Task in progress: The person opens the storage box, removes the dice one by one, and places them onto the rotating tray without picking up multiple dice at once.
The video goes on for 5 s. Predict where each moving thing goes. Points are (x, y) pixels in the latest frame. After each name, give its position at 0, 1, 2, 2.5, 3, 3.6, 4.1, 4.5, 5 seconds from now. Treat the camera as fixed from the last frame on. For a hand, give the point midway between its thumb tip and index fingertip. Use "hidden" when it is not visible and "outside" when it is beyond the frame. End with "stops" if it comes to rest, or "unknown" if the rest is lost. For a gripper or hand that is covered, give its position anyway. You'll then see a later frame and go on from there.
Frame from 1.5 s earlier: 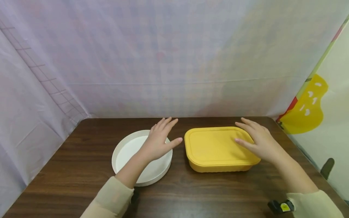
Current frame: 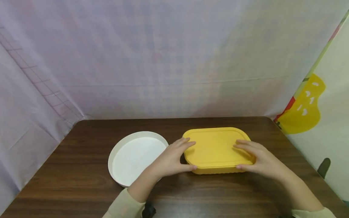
yellow plastic box lid: (219, 147) (219, 147) (218, 147) (217, 147) (218, 143) (219, 135) (221, 129) (224, 126) (230, 118)
right hand: (237, 156) (236, 159) (235, 159) (235, 159) (236, 155) (238, 149) (242, 143) (247, 139) (255, 133)

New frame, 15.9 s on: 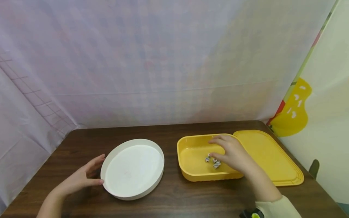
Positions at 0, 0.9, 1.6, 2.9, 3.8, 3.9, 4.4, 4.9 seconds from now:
small white die: (207, 159) (207, 159) (207, 159) (208, 159) (208, 156) (208, 156) (207, 154) (204, 152)
right hand: (213, 147) (211, 154) (211, 157) (212, 159) (213, 156) (213, 155) (211, 154) (208, 152)

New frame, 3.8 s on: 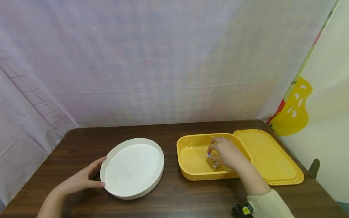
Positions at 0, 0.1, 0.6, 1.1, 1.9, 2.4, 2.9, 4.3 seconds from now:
small white die: (208, 156) (208, 155) (207, 154) (204, 152) (188, 151) (176, 153) (165, 156) hidden
right hand: (212, 155) (212, 155) (211, 153) (208, 152) (192, 150) (181, 152) (170, 155) unknown

